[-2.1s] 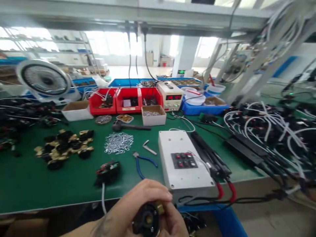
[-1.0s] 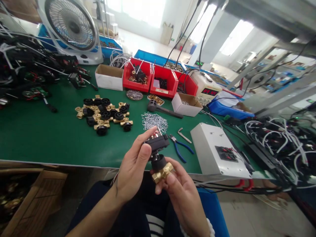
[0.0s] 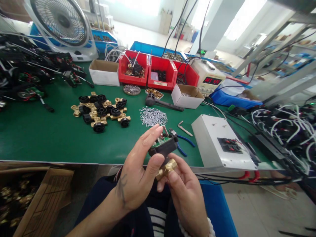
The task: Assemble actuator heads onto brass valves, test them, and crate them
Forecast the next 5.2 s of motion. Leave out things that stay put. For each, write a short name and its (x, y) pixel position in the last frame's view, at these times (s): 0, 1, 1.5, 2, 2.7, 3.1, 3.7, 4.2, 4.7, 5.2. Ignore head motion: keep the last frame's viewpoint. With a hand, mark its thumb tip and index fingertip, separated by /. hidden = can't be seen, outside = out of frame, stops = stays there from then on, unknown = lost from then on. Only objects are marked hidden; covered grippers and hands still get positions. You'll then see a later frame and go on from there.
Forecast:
brass valve with black collar: (166, 169) (187, 182) (158, 153) (161, 156) (165, 163) (171, 170) (171, 172) (166, 169) (160, 160) (159, 157)
black actuator head with white cable: (163, 146) (182, 153) (154, 139) (157, 141) (160, 144) (165, 147) (165, 149) (161, 149) (157, 143) (157, 141)
blue-handled pliers: (184, 142) (184, 142) (184, 142) (184, 142) (184, 142) (184, 142) (184, 142) (184, 142) (175, 138) (174, 152)
silver retaining clip: hidden hidden hidden hidden (174, 139) (168, 154) (167, 155) (162, 155) (159, 148) (160, 147)
left hand: (161, 156)/(161, 127) (187, 186)/(175, 146) (158, 155)/(149, 136) (160, 158)/(153, 136) (166, 166)/(156, 136) (170, 172)/(159, 137) (170, 173)/(161, 140) (165, 171)/(159, 141) (161, 161)/(155, 136) (160, 160)/(154, 135)
right hand: (169, 168)/(166, 153) (215, 142)/(186, 135) (175, 116)/(176, 116) (163, 123)/(166, 122) (179, 138)/(177, 136) (175, 148)/(173, 149) (176, 149)/(173, 153) (170, 151)/(166, 155) (172, 145)/(179, 134) (177, 142)/(175, 137)

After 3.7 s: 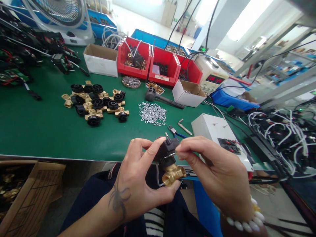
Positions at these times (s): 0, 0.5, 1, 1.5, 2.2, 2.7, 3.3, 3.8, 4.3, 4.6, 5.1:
brass valve with black collar: (173, 174) (166, 170) (161, 159) (159, 156) (159, 156) (158, 157) (159, 156) (163, 161) (164, 160) (159, 157) (159, 157)
black actuator head with white cable: (168, 149) (162, 149) (158, 142) (158, 139) (158, 140) (157, 140) (157, 140) (160, 144) (162, 144) (159, 141) (159, 141)
blue-handled pliers: (175, 132) (175, 132) (175, 136) (173, 151) (280, 140) (176, 148) (251, 140) (178, 152) (210, 138) (190, 145) (287, 139)
silver retaining clip: (170, 155) (164, 155) (160, 147) (160, 146) (159, 146) (159, 145) (159, 144) (164, 150) (163, 149) (159, 146) (159, 146)
left hand: (172, 175)/(163, 139) (165, 171)/(161, 139) (161, 160)/(155, 133) (160, 159)/(154, 132) (160, 160)/(156, 132) (159, 159)/(156, 132) (159, 160)/(157, 133) (163, 164)/(162, 135) (163, 163)/(163, 136) (161, 160)/(159, 132) (160, 161)/(160, 133)
right hand: (181, 150)/(177, 154) (173, 151)/(168, 155) (171, 143)/(179, 133) (177, 140)/(175, 135) (225, 137)/(230, 128) (183, 147)/(179, 145) (204, 137)/(208, 134) (172, 148)/(168, 145) (190, 140)/(189, 136) (190, 149)/(187, 143) (220, 133)/(223, 128)

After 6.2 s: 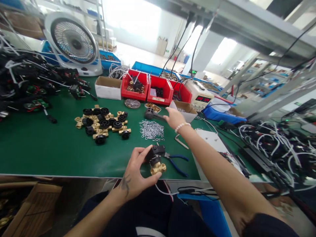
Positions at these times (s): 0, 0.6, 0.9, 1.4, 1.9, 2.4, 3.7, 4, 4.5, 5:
blue-handled pliers: (175, 161) (175, 161) (175, 161) (175, 161) (175, 161) (175, 161) (175, 161) (175, 161) (171, 164) (216, 152)
black mallet: (156, 116) (195, 114) (175, 153) (217, 135) (167, 160) (212, 144) (180, 129) (165, 116) (165, 122) (165, 122)
left hand: (157, 172)/(153, 146) (159, 172)/(154, 146) (159, 173)/(155, 147) (159, 174)/(156, 148) stops
right hand: (163, 117)/(163, 112) (203, 122)/(198, 134) (189, 163)/(200, 177) (216, 146)/(209, 165) (184, 168)/(196, 184) (206, 154)/(210, 175) (183, 140)/(189, 150) (174, 120)/(173, 119) (180, 181)/(171, 156) (206, 155)/(204, 144)

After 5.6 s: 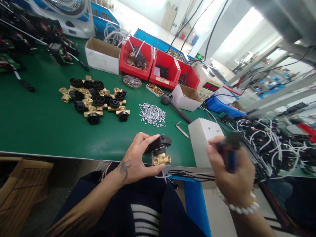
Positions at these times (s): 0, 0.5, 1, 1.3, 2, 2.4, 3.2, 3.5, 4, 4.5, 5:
brass valve with black collar: (161, 159) (161, 159) (162, 160) (161, 161) (161, 161) (162, 160) (162, 160) (162, 160) (168, 161) stops
blue-handled pliers: (231, 151) (175, 155) (218, 152) (190, 154) (184, 153) (230, 152) (175, 155) (194, 153) (187, 161) (244, 160) (181, 156)
silver retaining clip: (160, 149) (160, 149) (160, 149) (160, 151) (160, 150) (161, 149) (160, 150) (160, 150) (165, 151) (166, 152) hidden
left hand: (161, 163)/(160, 136) (161, 163)/(160, 137) (162, 163)/(161, 136) (162, 163)/(161, 136) (161, 163)/(161, 136) (161, 164)/(161, 137) (161, 164)/(161, 136) (161, 163)/(161, 137) (167, 163)/(162, 152) (167, 163)/(161, 154) (165, 163)/(159, 154)
right hand: (204, 146)/(203, 142) (190, 154)/(183, 152) (201, 147)/(198, 142) (192, 152)/(186, 149) (195, 153)/(187, 150) (204, 148)/(202, 143) (193, 153)/(185, 151) (195, 152)/(188, 149) (173, 164)/(166, 149) (209, 149)/(207, 144) (188, 157)/(181, 156)

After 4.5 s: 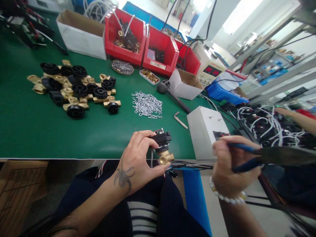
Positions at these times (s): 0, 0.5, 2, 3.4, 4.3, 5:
blue-handled pliers: (262, 156) (179, 151) (217, 150) (222, 146) (172, 149) (172, 149)
left hand: (164, 159)/(157, 149) (163, 158)/(155, 149) (161, 157)/(152, 148) (161, 157)/(150, 150) stops
right hand: (212, 142)/(211, 136) (187, 150)/(180, 150) (198, 142)/(195, 138) (200, 138)/(196, 134) (182, 146)/(174, 145) (185, 146)/(177, 143)

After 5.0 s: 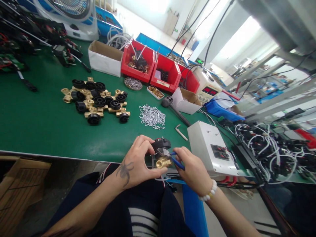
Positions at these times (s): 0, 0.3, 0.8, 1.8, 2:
brass valve with black collar: (163, 163) (163, 163) (168, 166) (189, 187) (188, 185)
black actuator head with white cable: (161, 145) (161, 145) (166, 146) (189, 159) (187, 158)
blue-handled pliers: (173, 158) (172, 157) (175, 150) hidden hidden
silver retaining clip: hidden hidden (166, 156) (189, 173) (188, 171)
left hand: (163, 165)/(154, 156) (162, 167)/(154, 156) (166, 169)/(161, 155) (180, 171)/(184, 173) (176, 168)/(180, 170)
right hand: (185, 156)/(178, 152) (181, 156)/(174, 154) (175, 156)/(176, 139) (195, 173)/(193, 152) (195, 171)/(197, 151)

